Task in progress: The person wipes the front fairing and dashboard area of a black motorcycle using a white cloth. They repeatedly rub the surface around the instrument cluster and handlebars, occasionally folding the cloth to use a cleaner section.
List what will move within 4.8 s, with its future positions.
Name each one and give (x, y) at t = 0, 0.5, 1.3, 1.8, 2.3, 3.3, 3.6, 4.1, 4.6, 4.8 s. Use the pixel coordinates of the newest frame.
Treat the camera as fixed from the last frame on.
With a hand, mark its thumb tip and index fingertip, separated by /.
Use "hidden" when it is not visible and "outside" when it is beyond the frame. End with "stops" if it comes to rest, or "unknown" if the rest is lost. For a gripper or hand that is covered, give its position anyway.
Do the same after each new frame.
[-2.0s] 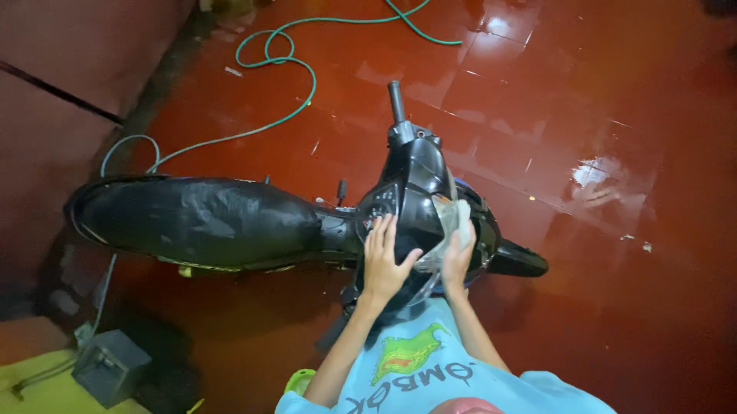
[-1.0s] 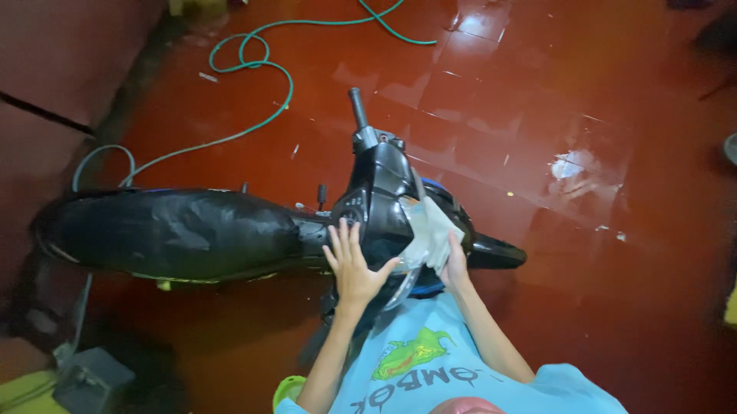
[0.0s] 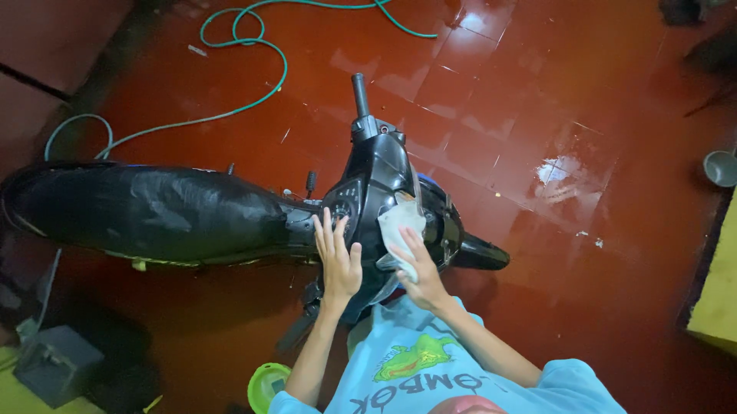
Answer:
white cloth: (401, 232) (377, 263) (345, 191) (332, 247) (274, 310) (310, 234) (301, 271) (369, 281) (398, 177) (379, 165)
left hand: (361, 242)/(350, 218) (385, 281)/(367, 230) (368, 209)/(362, 182) (344, 271)/(344, 250) (275, 310)/(274, 316) (332, 257)/(336, 230) (309, 290)/(311, 265) (361, 262)/(332, 239) (377, 247)/(358, 216) (377, 251)/(358, 213)
right hand: (398, 274)/(390, 244) (388, 277)/(378, 244) (391, 235)/(389, 204) (400, 234)/(397, 206) (374, 234)/(373, 206) (384, 240)/(383, 211) (373, 237)/(373, 210) (364, 279)/(356, 241) (387, 206)/(387, 183) (369, 197)/(361, 174)

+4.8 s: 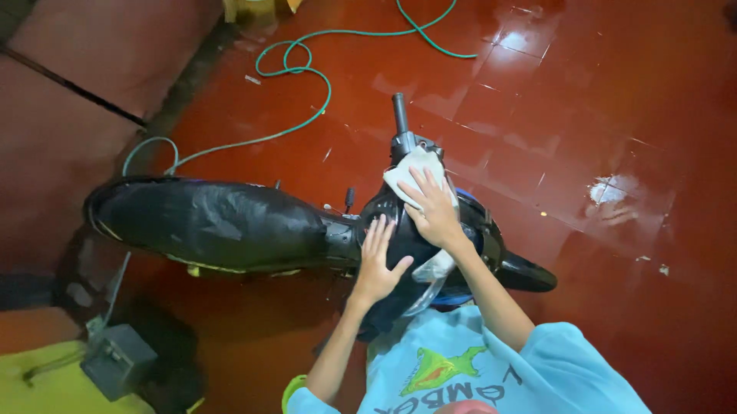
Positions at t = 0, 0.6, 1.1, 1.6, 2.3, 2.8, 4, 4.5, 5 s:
white cloth: (415, 175) (440, 193) (475, 242) (463, 226) (455, 266) (454, 244) (456, 225) (457, 270) (452, 200)
left hand: (413, 258)/(395, 220) (407, 196)/(405, 167) (408, 182)/(395, 161) (399, 177)/(387, 163) (374, 202)/(374, 189) (376, 222)/(356, 207) (400, 255)/(377, 226) stops
right hand: (406, 206)/(397, 183) (439, 221)/(437, 199) (490, 242)/(485, 235) (481, 219)/(468, 215) (479, 257)/(467, 251) (466, 225)/(460, 220) (468, 220)/(464, 209) (481, 252)/(477, 241) (465, 195)/(467, 185)

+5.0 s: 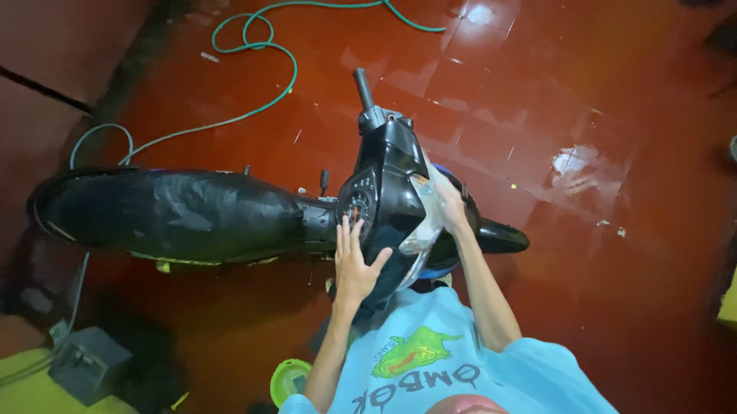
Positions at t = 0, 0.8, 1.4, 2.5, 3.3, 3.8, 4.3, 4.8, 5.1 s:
white cloth: (436, 190) (463, 248) (446, 198) (488, 207) (444, 245) (471, 238) (452, 205) (447, 288) (430, 282)
left hand: (391, 251)/(363, 221) (397, 254)/(369, 222) (395, 252)/(368, 222) (393, 252)/(366, 223) (396, 256)/(371, 223) (393, 252)/(368, 222) (400, 253)/(374, 222) (446, 289)/(435, 256) (426, 290)/(413, 279)
right hand: (449, 184)/(451, 174) (482, 240)/(475, 228) (455, 197)/(444, 194) (503, 206)/(499, 196) (457, 226)/(444, 219) (491, 235)/(483, 226) (457, 219)/(457, 199) (461, 283)/(442, 268) (451, 278)/(436, 274)

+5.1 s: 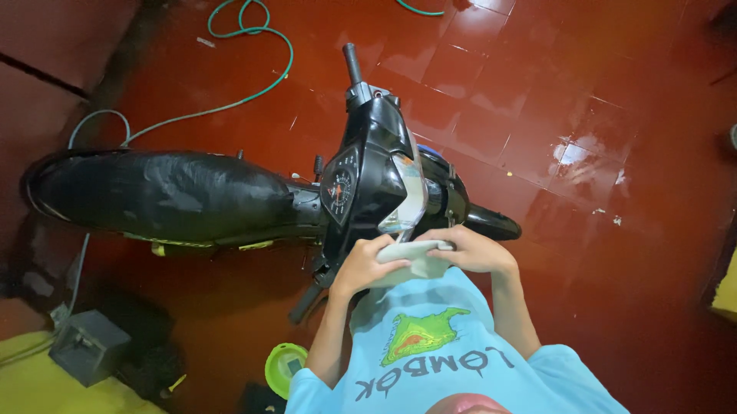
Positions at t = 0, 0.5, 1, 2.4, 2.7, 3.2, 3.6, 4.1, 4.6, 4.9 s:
white cloth: (412, 258) (397, 247) (385, 245) (386, 246) (404, 266) (384, 229) (390, 234) (391, 230) (376, 202) (378, 197)
left hand: (408, 266)/(396, 256) (367, 253)/(365, 253) (365, 241)/(351, 241) (393, 250)/(388, 246) (384, 259)/(381, 255) (358, 234)/(356, 231) (359, 223)/(359, 217) (353, 250)/(362, 226) (336, 207)/(332, 197) (332, 201)/(329, 186)
right hand: (432, 253)/(418, 250) (411, 227)/(419, 210) (411, 224)/(421, 219) (402, 235)/(386, 228) (390, 251)/(385, 253) (396, 233)/(393, 211) (404, 228)/(403, 202) (408, 209)/(418, 170) (412, 184)/(431, 145) (416, 179)/(436, 138)

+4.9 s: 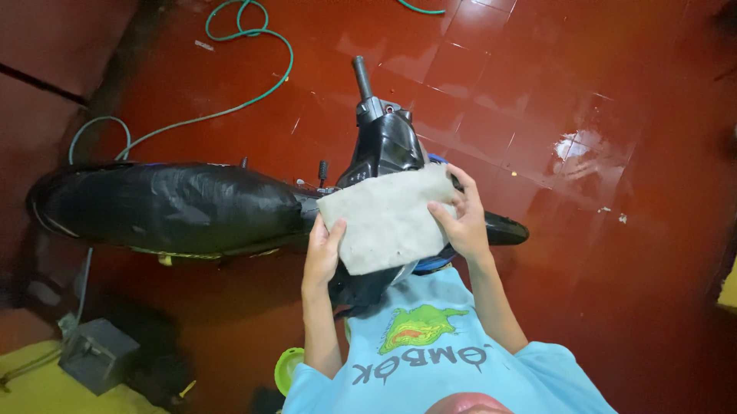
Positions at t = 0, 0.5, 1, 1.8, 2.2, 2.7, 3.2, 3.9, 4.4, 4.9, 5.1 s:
white cloth: (388, 219) (391, 214) (396, 220) (401, 250) (405, 250) (400, 188) (397, 218) (405, 226) (398, 225) (451, 200) (499, 187)
left hand: (341, 221)/(337, 204) (356, 224)/(348, 217) (361, 222)/(356, 213) (377, 256)/(392, 247) (384, 269)/(384, 239) (373, 228)/(371, 224) (371, 249)/(375, 246) (380, 224)/(378, 218) (395, 225)/(375, 219) (439, 226)/(426, 198) (409, 230)/(402, 213)
right hand: (427, 202)/(448, 160) (428, 204)/(444, 180) (431, 209)/(429, 210) (412, 244)/(416, 211) (422, 230)/(427, 230) (431, 217)/(432, 215) (425, 240)/(426, 239) (427, 219)/(431, 223) (385, 248)/(389, 211) (457, 213)/(456, 197) (506, 193)/(502, 182)

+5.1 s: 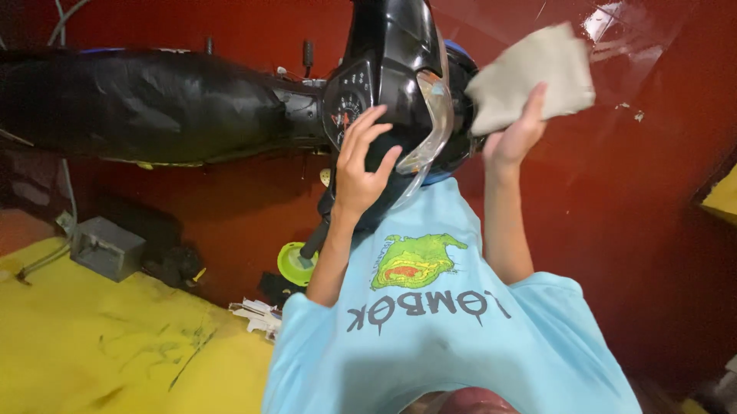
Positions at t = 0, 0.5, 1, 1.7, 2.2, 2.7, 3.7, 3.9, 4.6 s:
white cloth: (532, 78) (422, 37) (457, 125) (417, 14) (403, 157) outside (423, 160) (468, 152) (579, 62)
left hand: (403, 148)/(394, 126) (402, 167)/(365, 123) (400, 162)/(363, 120) (410, 160)/(373, 124) (396, 165)/(364, 117) (401, 154)/(390, 120) (403, 117)/(396, 69) (452, 97)/(436, 39) (437, 180)/(427, 142)
right hand: (542, 88)/(537, 71) (425, 71)/(425, 10) (448, 139)/(450, 115) (417, 49)/(406, 6) (430, 176)/(409, 142) (393, 15)/outside (433, 184)/(430, 162) (492, 161)/(486, 154) (572, 72)/(578, 49)

